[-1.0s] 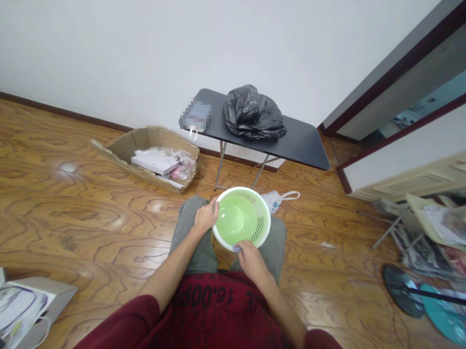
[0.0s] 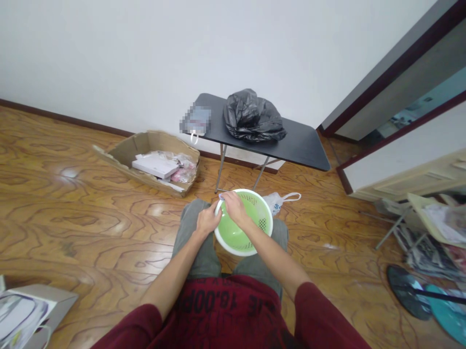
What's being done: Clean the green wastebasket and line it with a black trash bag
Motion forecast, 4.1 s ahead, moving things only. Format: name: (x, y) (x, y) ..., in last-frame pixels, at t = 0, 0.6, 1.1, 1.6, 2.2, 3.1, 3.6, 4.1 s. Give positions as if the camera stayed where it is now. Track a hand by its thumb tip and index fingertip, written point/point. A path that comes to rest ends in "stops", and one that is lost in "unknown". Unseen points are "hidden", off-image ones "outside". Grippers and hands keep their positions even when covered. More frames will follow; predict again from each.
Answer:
small purple-white cloth: (221, 196) (231, 203) (232, 201) (247, 200) (233, 201) (253, 201) (252, 194) (263, 206)
right hand: (225, 201)/(217, 198) (233, 205)/(227, 202) (231, 199)/(233, 196) (247, 194)/(248, 194) (234, 198)/(235, 195) (251, 200)/(248, 196) (255, 198)/(250, 194) (264, 212)/(262, 211)

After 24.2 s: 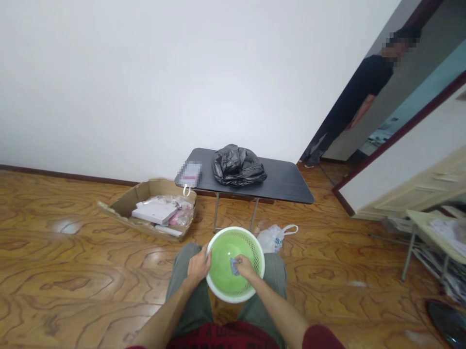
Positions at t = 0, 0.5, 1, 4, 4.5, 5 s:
green wastebasket with white rim: (234, 264) (235, 262) (236, 259) (231, 252) stops
black trash bag: (237, 167) (237, 167) (237, 167) (237, 167) (239, 166) (241, 192)
small purple-white cloth: (234, 266) hidden hidden (299, 194) stops
left hand: (209, 251)/(209, 246) (209, 250)/(209, 245) (210, 249)/(210, 244) (223, 240)/(220, 236) (241, 192)/(240, 186) (237, 225)/(238, 222)

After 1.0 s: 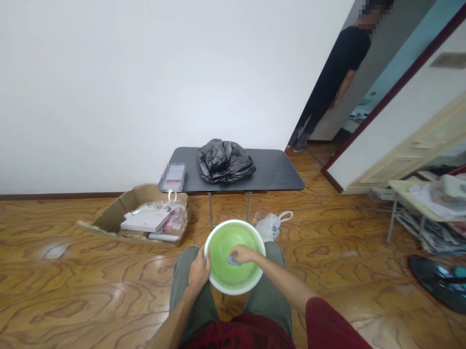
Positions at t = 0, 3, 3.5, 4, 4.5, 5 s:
green wastebasket with white rim: (234, 257) (230, 248) stops
black trash bag: (224, 162) (224, 162) (226, 162) (229, 190) (230, 238) (231, 267)
left hand: (207, 252)/(206, 245) (220, 240)/(216, 236) (232, 188)/(230, 182) (229, 226)/(230, 223) (210, 269)/(215, 265) (194, 244)/(194, 237)

